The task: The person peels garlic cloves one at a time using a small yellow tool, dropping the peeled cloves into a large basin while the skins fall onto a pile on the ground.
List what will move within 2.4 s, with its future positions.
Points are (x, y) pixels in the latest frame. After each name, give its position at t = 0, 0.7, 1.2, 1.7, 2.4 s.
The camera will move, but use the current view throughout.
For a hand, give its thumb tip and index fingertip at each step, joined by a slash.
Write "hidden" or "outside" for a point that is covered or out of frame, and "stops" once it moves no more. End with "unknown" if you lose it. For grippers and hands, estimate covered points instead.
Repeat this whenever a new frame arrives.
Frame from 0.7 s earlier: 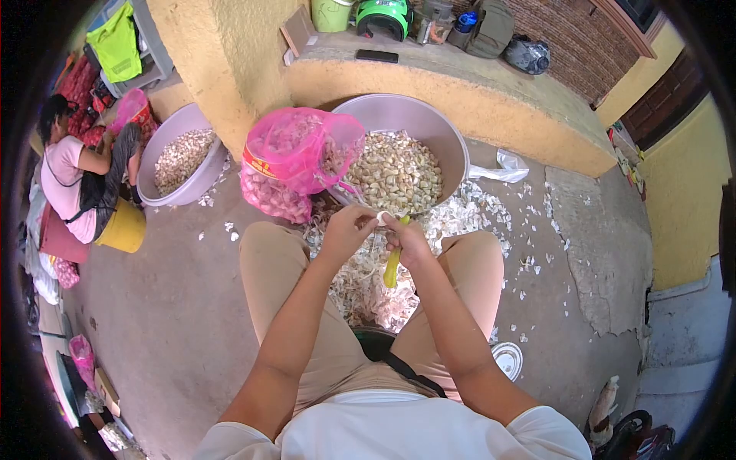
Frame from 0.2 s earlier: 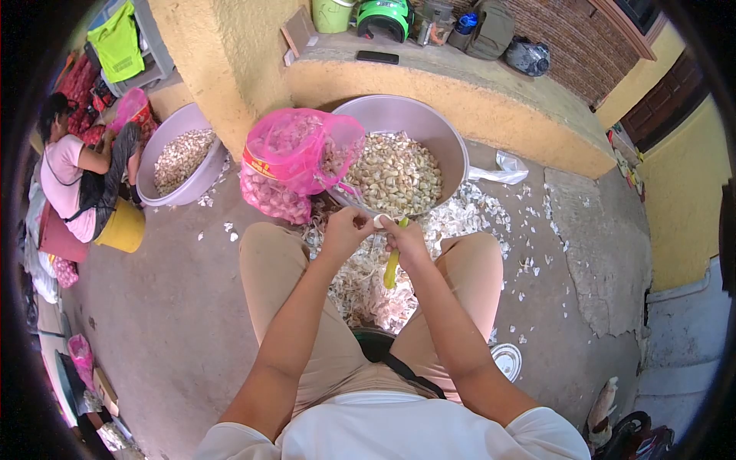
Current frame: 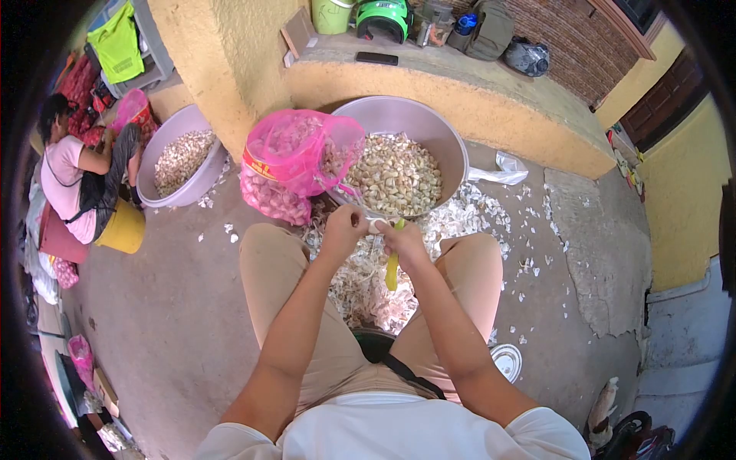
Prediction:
left hand: (364, 218)/(358, 216) (370, 217)/(367, 222) (367, 211)/(365, 231) (357, 204)/(370, 221) (370, 215)/(370, 205)
right hand: (377, 224)/(383, 229) (377, 226)/(380, 224) (373, 224)/(373, 229) (378, 218)/(376, 219) (380, 222)/(375, 213)

